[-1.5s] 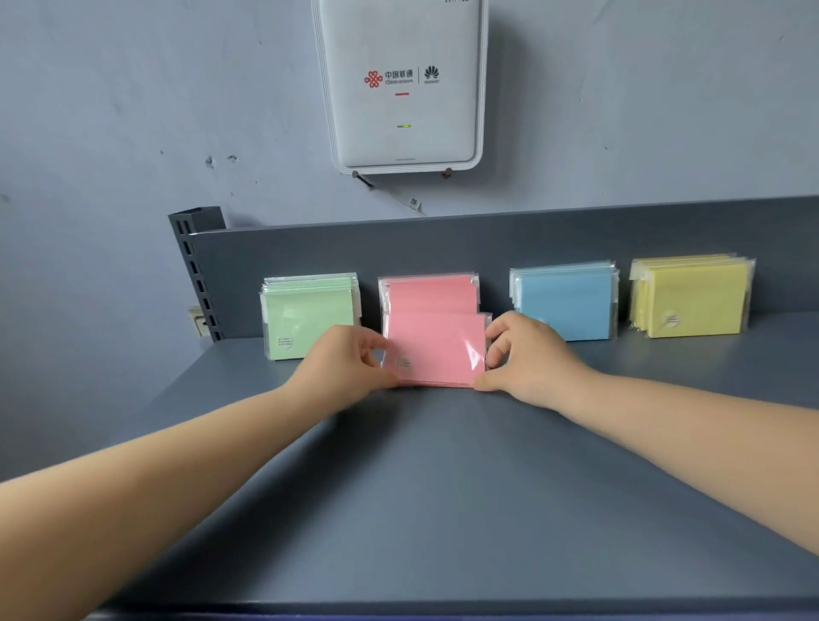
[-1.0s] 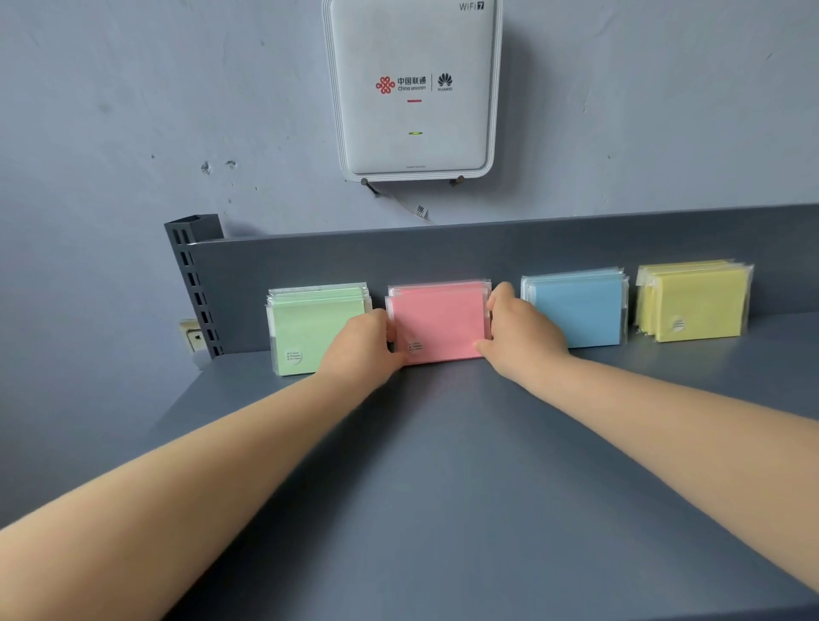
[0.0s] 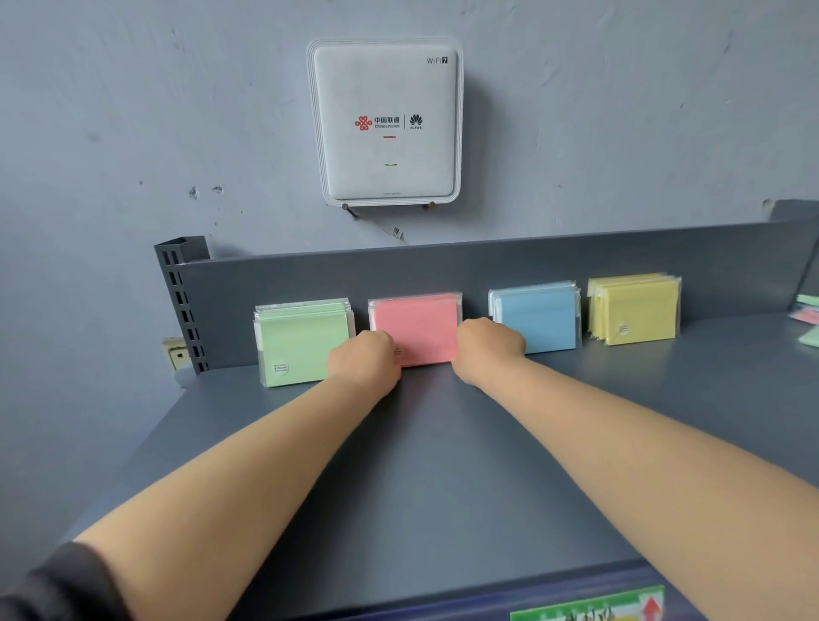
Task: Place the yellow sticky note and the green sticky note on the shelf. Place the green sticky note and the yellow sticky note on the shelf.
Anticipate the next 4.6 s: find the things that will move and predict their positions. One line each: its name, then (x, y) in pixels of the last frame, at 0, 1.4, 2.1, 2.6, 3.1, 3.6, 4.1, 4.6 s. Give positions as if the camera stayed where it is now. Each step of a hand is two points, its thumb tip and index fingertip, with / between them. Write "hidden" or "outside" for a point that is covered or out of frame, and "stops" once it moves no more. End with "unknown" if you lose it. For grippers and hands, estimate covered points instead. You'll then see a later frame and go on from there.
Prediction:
green sticky note pack: hidden outside outside outside (803, 332) (773, 351) (699, 353) (598, 325)
yellow sticky note pack: hidden outside outside outside outside outside (767, 330) (644, 322)
left hand: (382, 358)/(378, 357) outside outside outside outside (779, 341)/(783, 338) (699, 353)/(704, 336) (592, 323)/(594, 307)
right hand: (478, 353)/(470, 347) outside outside outside outside outside (787, 323)/(781, 304) (661, 313)/(651, 292)

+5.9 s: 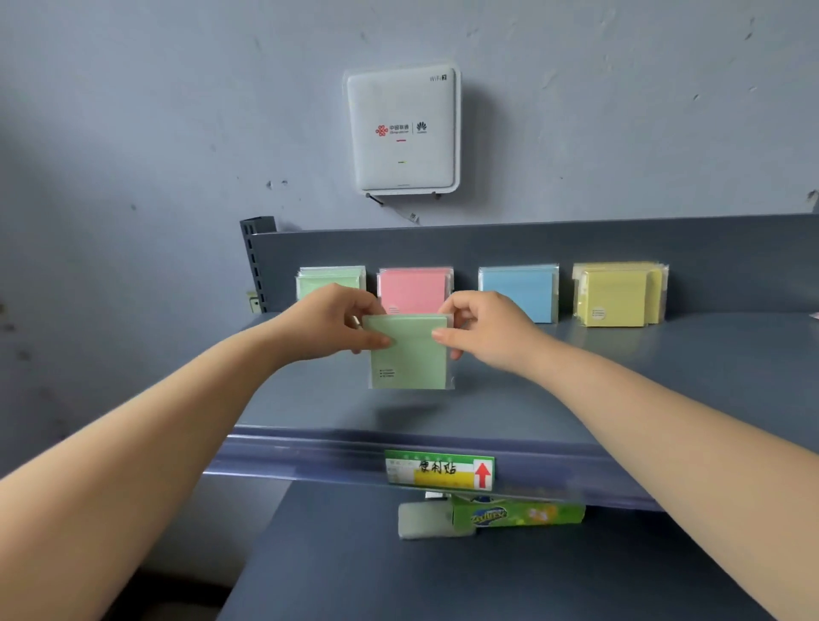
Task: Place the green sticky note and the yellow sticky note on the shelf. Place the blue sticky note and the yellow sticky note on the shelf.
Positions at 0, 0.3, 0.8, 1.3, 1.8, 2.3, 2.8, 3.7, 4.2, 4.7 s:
green sticky note pack: (409, 351) (351, 331) (336, 305) (330, 303) stops
left hand: (392, 345)/(388, 334) (312, 322)/(310, 319) (305, 292)/(301, 293) (310, 272)/(311, 266) (451, 303)/(453, 295) (793, 371)/(784, 344) outside outside outside outside
right hand: (431, 334)/(439, 332) (367, 313)/(369, 309) (350, 298)/(358, 282) (353, 292)/(356, 272) (505, 314)/(508, 309) outside outside outside outside outside

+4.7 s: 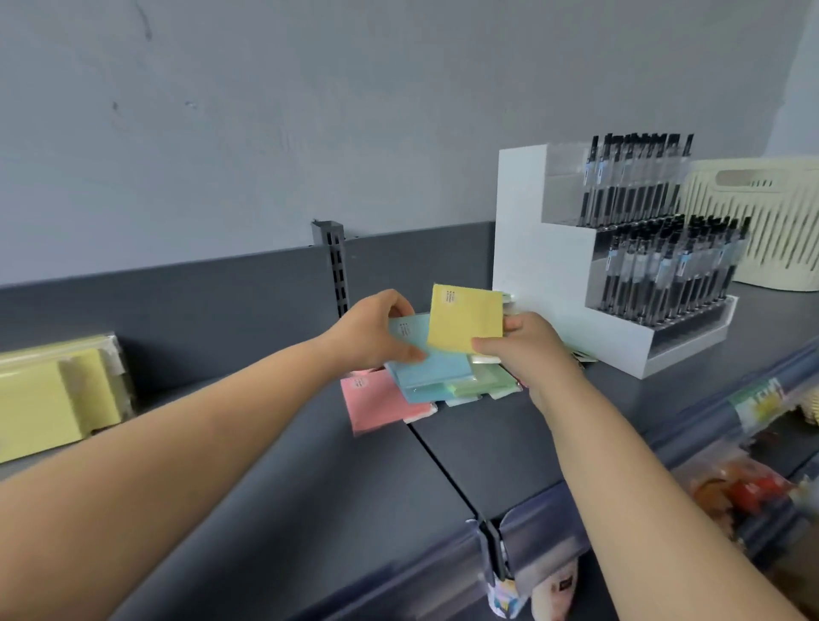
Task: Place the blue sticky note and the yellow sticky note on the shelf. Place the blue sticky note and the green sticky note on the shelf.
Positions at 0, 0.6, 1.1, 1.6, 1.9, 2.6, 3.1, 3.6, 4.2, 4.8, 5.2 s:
blue sticky note pack: (426, 353) (131, 420) outside outside outside outside outside stops
yellow sticky note pack: (466, 319) (266, 360) (24, 422) (32, 415) (26, 416) (5, 421) stops
blue sticky note pack: (429, 392) (429, 392) (429, 392) (429, 392) (429, 392) (429, 392) (429, 392) (429, 392) (411, 379) (405, 389) (400, 377)
green sticky note pack: (484, 379) hidden hidden hidden hidden hidden hidden hidden (457, 371) (450, 369) (460, 332)
left hand: (424, 356)/(412, 321) (95, 422)/(98, 390) outside outside outside outside outside (329, 392)/(317, 363) (404, 375)/(393, 350) (406, 400)/(398, 367) (375, 367)/(383, 344)
right hand: (473, 344)/(469, 339) (303, 355)/(285, 330) (65, 395)/(28, 373) (68, 397)/(36, 365) (47, 410)/(33, 359) (33, 416)/(36, 381) (56, 394)/(49, 374) (403, 376)/(396, 370) (456, 367)/(484, 357) (442, 385)/(475, 346) (466, 348)/(479, 310)

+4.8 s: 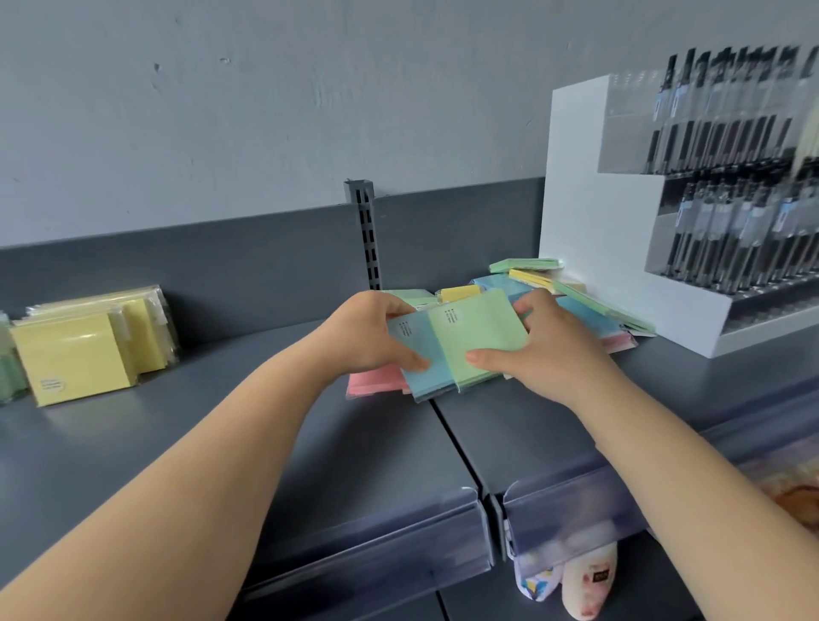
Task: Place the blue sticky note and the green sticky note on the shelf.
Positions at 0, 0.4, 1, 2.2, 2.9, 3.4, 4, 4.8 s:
blue sticky note pack: (426, 352) (418, 339) (78, 349) outside outside outside outside outside
green sticky note pack: (479, 335) (486, 293) (154, 325) outside outside outside outside outside
left hand: (425, 363)/(421, 330) (392, 326)/(401, 303) (62, 356)/(56, 330) outside outside outside outside outside
right hand: (464, 350)/(507, 312) (492, 311)/(509, 269) (250, 328)/(241, 282) outside outside outside outside outside

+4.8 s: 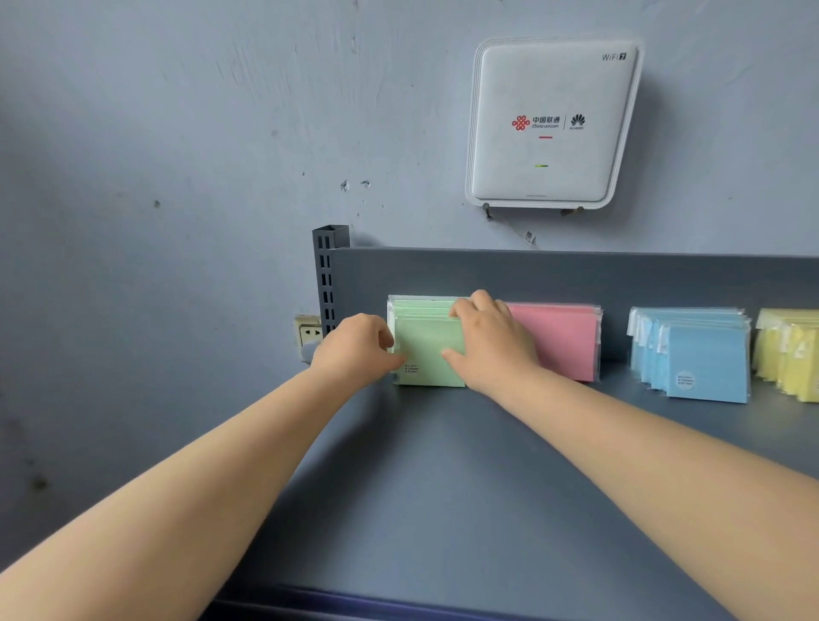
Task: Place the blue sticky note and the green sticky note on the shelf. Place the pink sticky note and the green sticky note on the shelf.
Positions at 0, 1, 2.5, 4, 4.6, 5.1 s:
left hand: (399, 355)/(392, 348) (732, 396)/(713, 366) outside outside outside outside
right hand: (442, 341)/(452, 307) outside outside outside outside outside

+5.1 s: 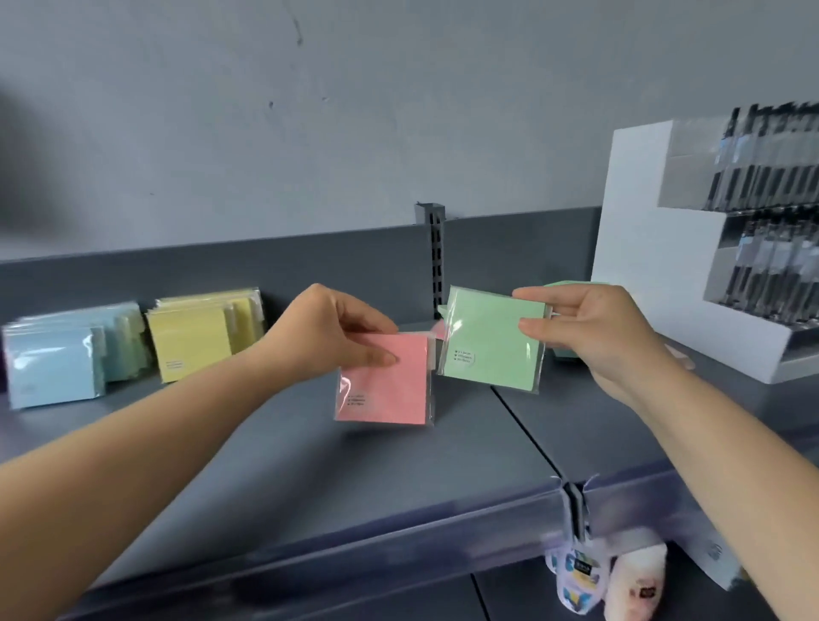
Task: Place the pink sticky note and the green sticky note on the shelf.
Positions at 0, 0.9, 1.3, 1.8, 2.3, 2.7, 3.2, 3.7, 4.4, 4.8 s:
square pink sticky note pack: (384, 378) outside outside outside outside outside outside outside outside outside
green sticky note pack: (493, 339) (107, 367) (30, 394) outside outside outside outside outside outside outside
left hand: (394, 365)/(398, 339) outside outside outside outside outside outside outside outside outside
right hand: (516, 327)/(511, 292) (128, 350)/(99, 319) (47, 373)/(14, 342) outside outside outside outside outside outside outside

